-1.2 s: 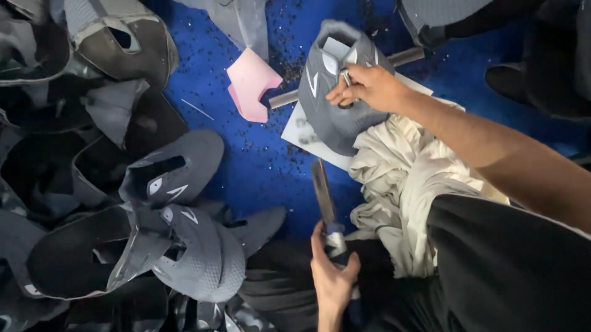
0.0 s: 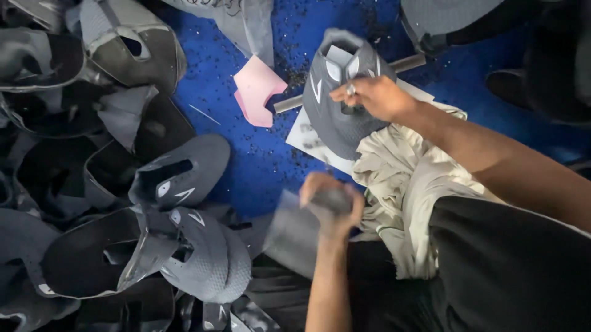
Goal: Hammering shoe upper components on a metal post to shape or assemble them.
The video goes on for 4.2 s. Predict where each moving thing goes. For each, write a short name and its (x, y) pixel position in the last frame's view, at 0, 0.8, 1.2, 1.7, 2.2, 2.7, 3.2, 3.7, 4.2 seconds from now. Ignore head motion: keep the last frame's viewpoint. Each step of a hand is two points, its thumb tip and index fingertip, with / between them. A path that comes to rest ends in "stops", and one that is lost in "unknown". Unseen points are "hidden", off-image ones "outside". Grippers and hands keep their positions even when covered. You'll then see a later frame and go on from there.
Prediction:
flat metal hammer bar with wrapped handle: (305, 226) (337, 142) (291, 250) (281, 165) (323, 162) (249, 315) (268, 191) (287, 165) (301, 149)
thin metal hole punch: (351, 93) (348, 74) (346, 65) (348, 48) (357, 40) (325, 84) (323, 75) (325, 59) (329, 65)
left hand: (351, 189)/(330, 189) (356, 176)/(333, 168) (349, 173)/(325, 167) (341, 191)/(316, 190) (346, 187)/(328, 180) (329, 245)/(285, 234) (323, 208)/(296, 201) (329, 192)/(313, 189) (338, 172)/(317, 169)
right hand: (352, 96)/(341, 94) (357, 92)/(346, 93) (343, 65)/(342, 72) (342, 42)/(338, 50) (361, 31)/(353, 35) (323, 88)/(318, 90) (318, 74)/(316, 82) (320, 59)/(318, 66) (322, 69)/(321, 69)

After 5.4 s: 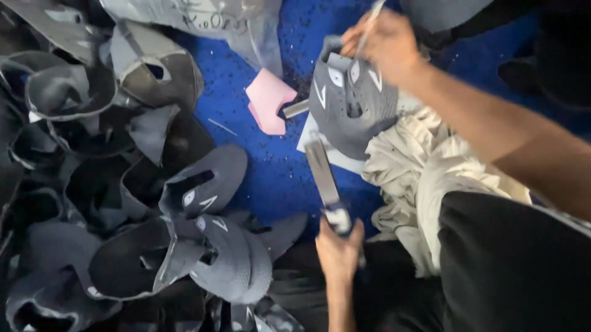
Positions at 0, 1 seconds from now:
flat metal hammer bar with wrapped handle: (331, 198) (354, 230)
gray shoe upper with white markings: (355, 100) (442, 1)
left hand: (361, 221)/(340, 220) (298, 201)/(289, 198)
right hand: (369, 28)/(362, 28) outside

